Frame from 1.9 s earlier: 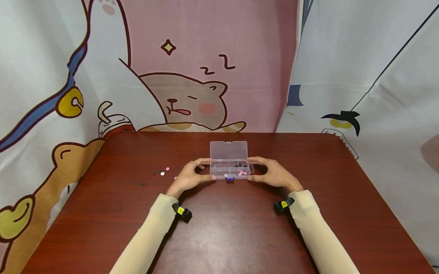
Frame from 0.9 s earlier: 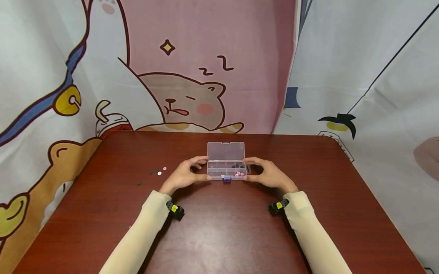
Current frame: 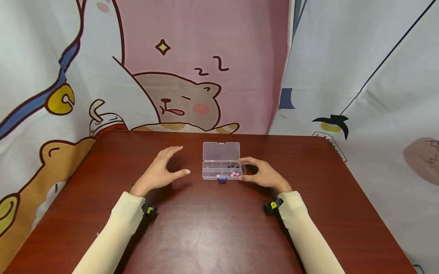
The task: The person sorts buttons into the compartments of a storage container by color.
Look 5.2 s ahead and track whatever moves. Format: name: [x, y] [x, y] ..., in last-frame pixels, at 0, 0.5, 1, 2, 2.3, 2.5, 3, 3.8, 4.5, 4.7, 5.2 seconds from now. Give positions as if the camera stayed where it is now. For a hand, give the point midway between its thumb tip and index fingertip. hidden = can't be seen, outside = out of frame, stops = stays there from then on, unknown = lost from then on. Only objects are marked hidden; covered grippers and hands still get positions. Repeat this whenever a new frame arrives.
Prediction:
small dark button: [132, 184] [132, 184] [132, 184] [132, 184] [132, 184] [132, 184] [133, 183] [134, 182] [134, 182] [134, 180] [141, 175]
left hand: [191, 159] [179, 162] [163, 168] [138, 182] [138, 180] [139, 181] [138, 183] [137, 184] [137, 183] [138, 181] [145, 176]

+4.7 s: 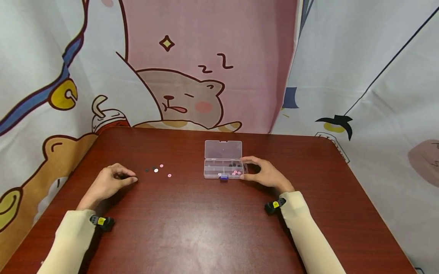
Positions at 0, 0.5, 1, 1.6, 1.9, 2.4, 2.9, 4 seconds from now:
small dark button: [136, 177] [144, 172] [153, 166] [167, 163] [174, 161] [186, 158] [196, 156] [211, 158]
left hand: [139, 179] [147, 174] [156, 168] [171, 165] [178, 163] [190, 160] [200, 158] [215, 157]

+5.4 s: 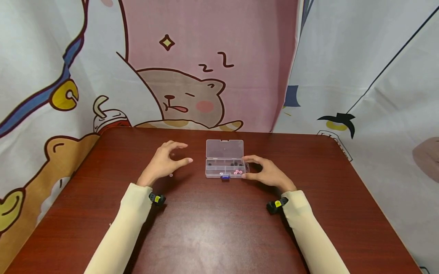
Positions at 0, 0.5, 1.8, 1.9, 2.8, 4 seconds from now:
left hand: [194, 154] [180, 155] [155, 170] stops

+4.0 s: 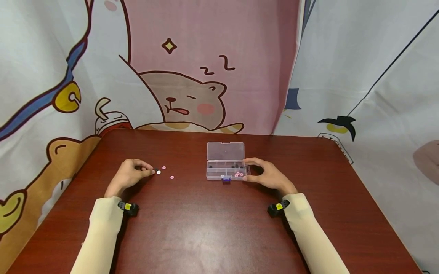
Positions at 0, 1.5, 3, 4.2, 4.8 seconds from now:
small dark button: [154, 170] [179, 161] [207, 161] [216, 166] [216, 166]
left hand: [156, 172] [182, 163] [210, 162] [219, 159] [207, 158]

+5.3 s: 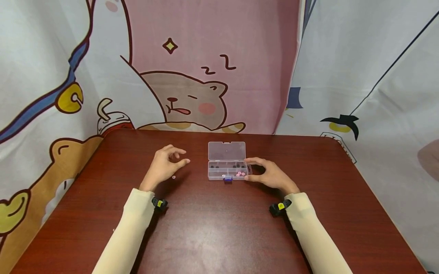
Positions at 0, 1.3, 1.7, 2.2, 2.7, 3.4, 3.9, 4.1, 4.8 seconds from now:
small dark button: [158, 169] [158, 169] [158, 169] [158, 169] [158, 169] [158, 169] [159, 169] [159, 168] [168, 161]
left hand: [192, 158] [166, 160] [162, 165] [161, 170] [161, 170] [162, 171] [161, 171] [162, 170] [171, 163]

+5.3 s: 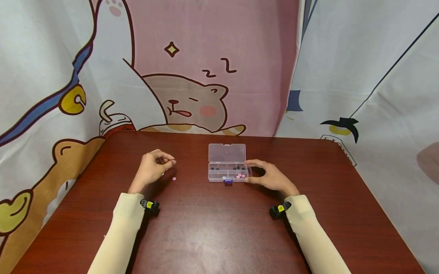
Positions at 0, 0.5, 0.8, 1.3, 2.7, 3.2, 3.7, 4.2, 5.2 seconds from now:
small dark button: [176, 161] [183, 162] [189, 164] [201, 163] [223, 162] [222, 168] stops
left hand: [178, 162] [187, 163] [192, 165] [204, 166] [227, 163] [225, 161] [212, 160] [198, 160] [180, 176]

